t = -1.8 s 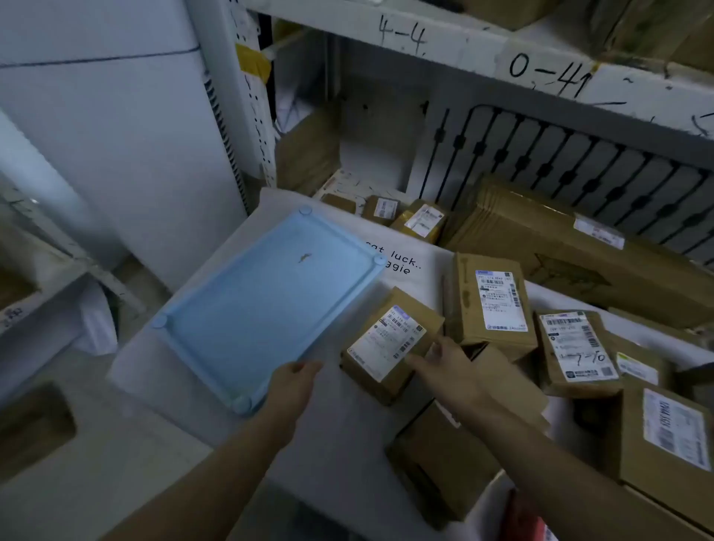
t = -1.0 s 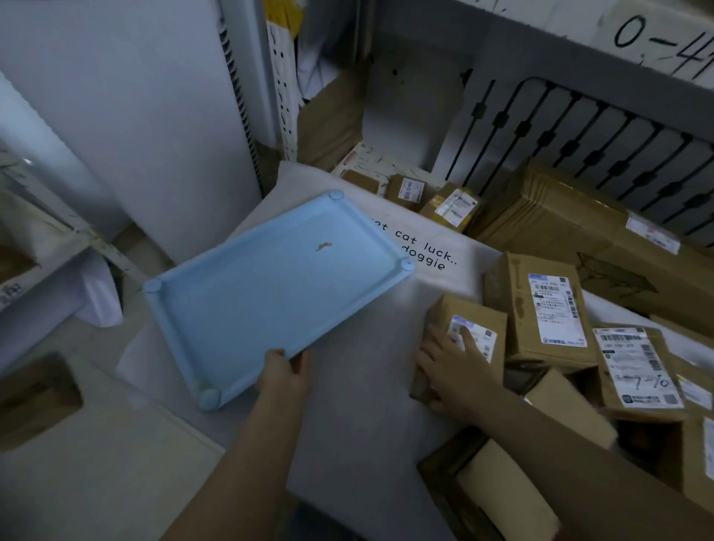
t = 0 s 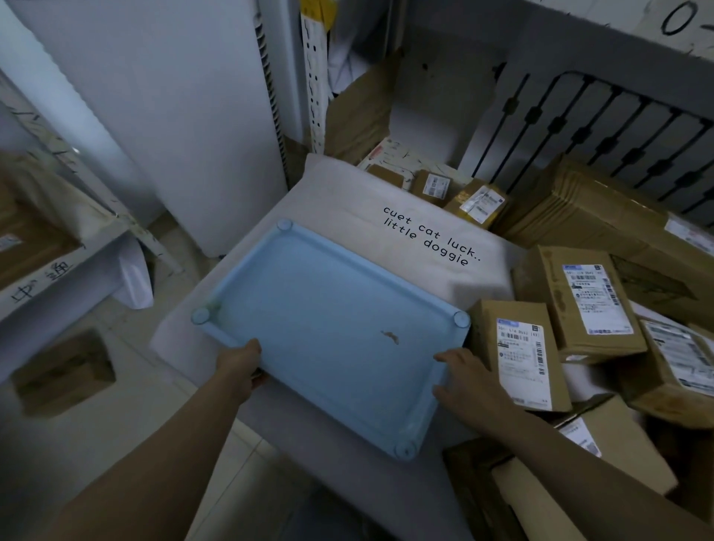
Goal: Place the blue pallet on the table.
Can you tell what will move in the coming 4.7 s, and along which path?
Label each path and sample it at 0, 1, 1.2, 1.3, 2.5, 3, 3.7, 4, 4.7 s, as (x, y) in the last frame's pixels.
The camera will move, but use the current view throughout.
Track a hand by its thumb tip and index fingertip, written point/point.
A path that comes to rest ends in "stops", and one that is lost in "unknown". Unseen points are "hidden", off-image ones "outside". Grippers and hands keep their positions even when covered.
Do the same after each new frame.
blue plastic pallet: (332, 335) (330, 323) (330, 324) (332, 324) (324, 313) stops
flat cardboard mailer box: (580, 474) (580, 474) (580, 474) (580, 474) (580, 474) (580, 474) (569, 513) (573, 521) (580, 465)
left hand: (260, 342)/(252, 343) (303, 370)/(287, 358) (308, 373)/(291, 366) (309, 375)/(295, 370) (526, 373)/(501, 390) (521, 363)/(505, 364) (524, 493)/(513, 478) (551, 537)/(526, 506) (487, 464)/(503, 441)
right hand: (432, 384)/(433, 351) (491, 375)/(521, 329) (501, 372)/(528, 337) (513, 380)/(534, 345) (594, 386)/(602, 369) (543, 369)/(567, 376) (552, 520)/(611, 512) (556, 515)/(614, 504) (580, 496)/(598, 469)

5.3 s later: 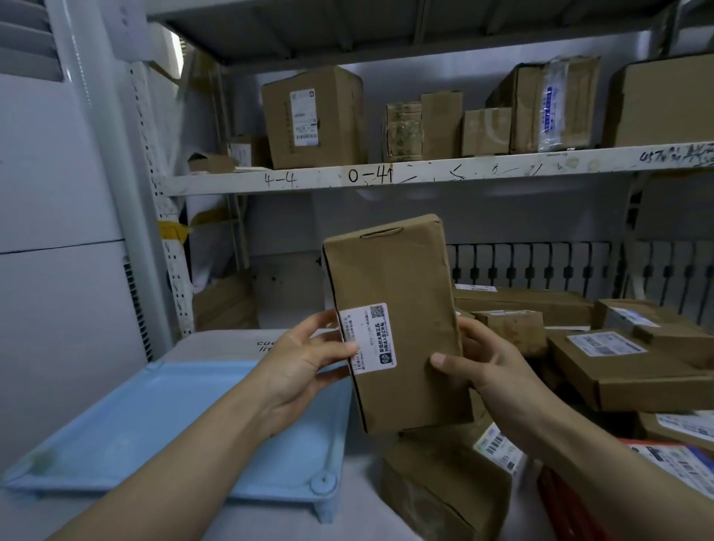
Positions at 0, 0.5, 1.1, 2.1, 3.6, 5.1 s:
flat cardboard mailer box: (397, 326) (372, 314) (374, 335) (373, 344) (342, 340) (328, 368)
left hand: (355, 351)/(355, 321) (335, 345)/(340, 322) (336, 333)/(331, 263) (336, 357)/(341, 311) (374, 359)/(319, 307) (312, 323)/(340, 364)
right hand: (433, 358)/(434, 323) (413, 372)/(416, 344) (410, 363)/(411, 330) (407, 369)/(414, 326) (358, 357)/(371, 333) (364, 370)/(355, 351)

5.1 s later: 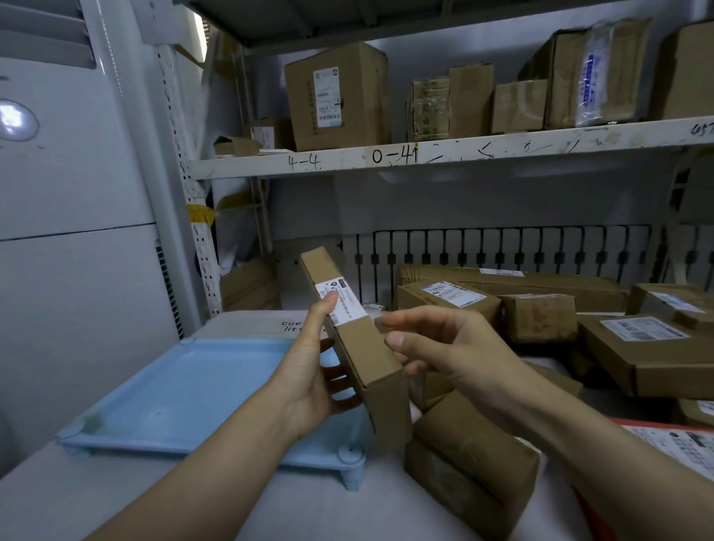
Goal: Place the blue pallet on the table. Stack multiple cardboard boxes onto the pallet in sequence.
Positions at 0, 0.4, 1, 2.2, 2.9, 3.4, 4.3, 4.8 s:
flat cardboard mailer box: (355, 344) (342, 342) (322, 340) (228, 372) (179, 388) (183, 384) (163, 387) (163, 387)
right hand: (392, 343)/(383, 326) (381, 357)/(376, 341) (343, 350)/(348, 331) (237, 382)/(243, 376) (184, 395)/(180, 400) (195, 404)/(200, 412) (513, 414)/(514, 388) (503, 434)/(544, 414)

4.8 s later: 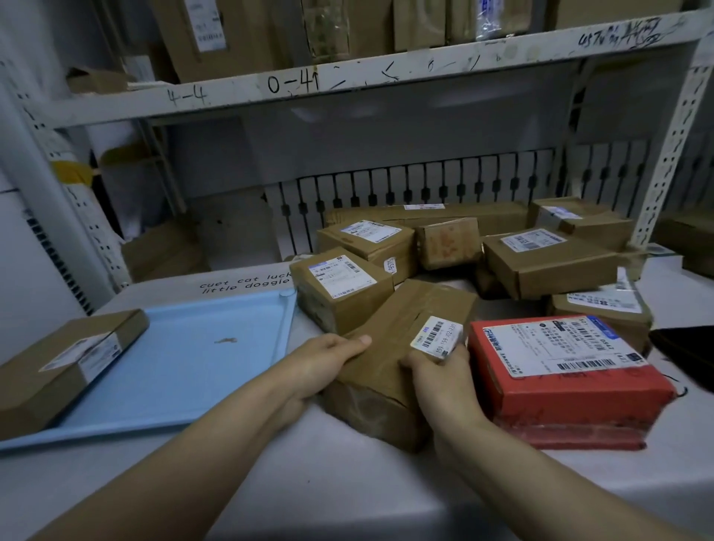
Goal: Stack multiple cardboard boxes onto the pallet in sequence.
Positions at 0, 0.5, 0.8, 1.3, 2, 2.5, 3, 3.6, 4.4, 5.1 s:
long taped cardboard box: (399, 359) (383, 305) (336, 286) (319, 269) (294, 262) (289, 263) (295, 270) (296, 281) (289, 271) (264, 256)
left hand: (381, 334)/(369, 351) (336, 321)/(330, 303) (276, 322)/(274, 291) (265, 293)/(269, 257) (246, 318)/(256, 268) (241, 290)/(227, 252) (249, 283)/(217, 188) (250, 306)/(248, 246) (246, 312)/(240, 248) (220, 297)/(184, 225)
right hand: (400, 352)/(443, 328) (391, 318)/(424, 285) (348, 302)/(350, 284) (334, 300)/(329, 254) (333, 313)/(323, 262) (315, 301)/(325, 252) (313, 305)/(322, 247) (311, 308)/(327, 221) (298, 302)/(316, 197) (278, 294)/(280, 227)

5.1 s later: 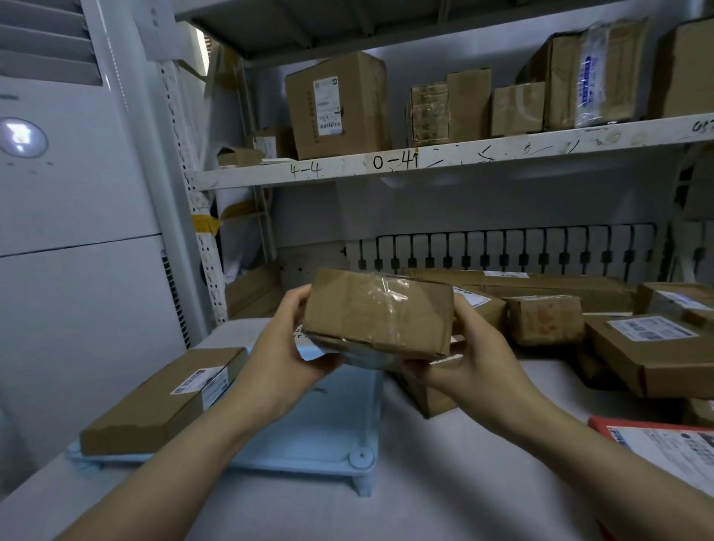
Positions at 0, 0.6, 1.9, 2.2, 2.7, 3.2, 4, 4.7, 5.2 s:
long taped cardboard box: (377, 319) (378, 312) (364, 329) (346, 339) (372, 329) (365, 328) (360, 351) (365, 358) (335, 300)
left hand: (344, 355)/(328, 289) (368, 336)/(328, 230) (319, 351)/(301, 263) (359, 373)/(371, 306) (332, 366)/(326, 311) (320, 367)/(312, 314) (313, 362)/(311, 311) (315, 369)/(307, 308) (312, 308)/(306, 300)
right hand: (402, 361)/(411, 300) (393, 346)/(408, 279) (407, 370)/(413, 308) (400, 374)/(402, 314) (413, 363)/(425, 279) (405, 362)/(410, 281) (399, 349)/(384, 352) (404, 355)/(382, 350) (392, 325)/(378, 316)

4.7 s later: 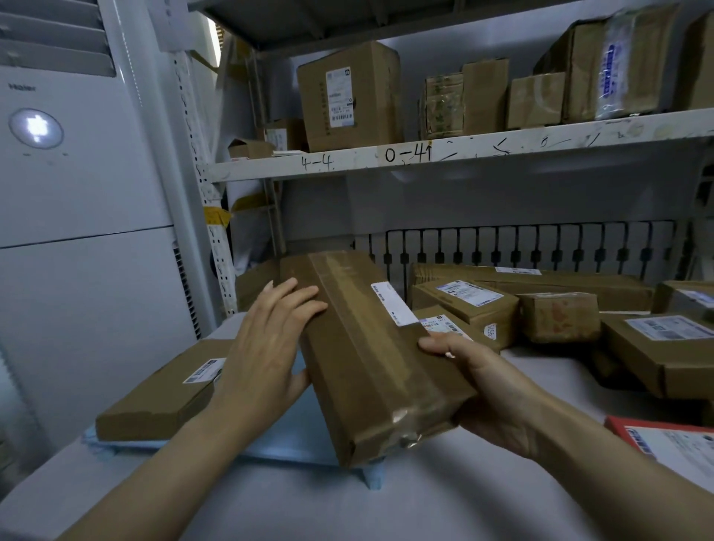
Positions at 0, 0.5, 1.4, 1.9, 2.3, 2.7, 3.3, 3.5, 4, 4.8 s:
long taped cardboard box: (376, 351) (347, 293) (290, 376) (262, 388) (263, 387) (244, 395) (254, 387) stops
small cardboard box with large label: (448, 337) (448, 337) (448, 337) (448, 337) (448, 337) (448, 337) (445, 351) (448, 352) (484, 395) (471, 359)
left hand: (326, 361)/(320, 300) (326, 300)/(318, 292) (192, 387)/(190, 375) (175, 392)/(197, 385) (184, 378)/(198, 379) (300, 340)/(308, 338) (436, 352)/(429, 359) (439, 346)/(440, 358) (456, 384)/(460, 392) (426, 382)/(424, 340)
right hand: (418, 349)/(395, 343) (406, 319)/(391, 309) (305, 358)/(299, 367) (272, 379)/(269, 389) (276, 371)/(280, 391) (390, 361)/(385, 362) (467, 340)/(492, 342) (466, 346)/(489, 345) (479, 366)/(496, 391) (486, 409)/(493, 336)

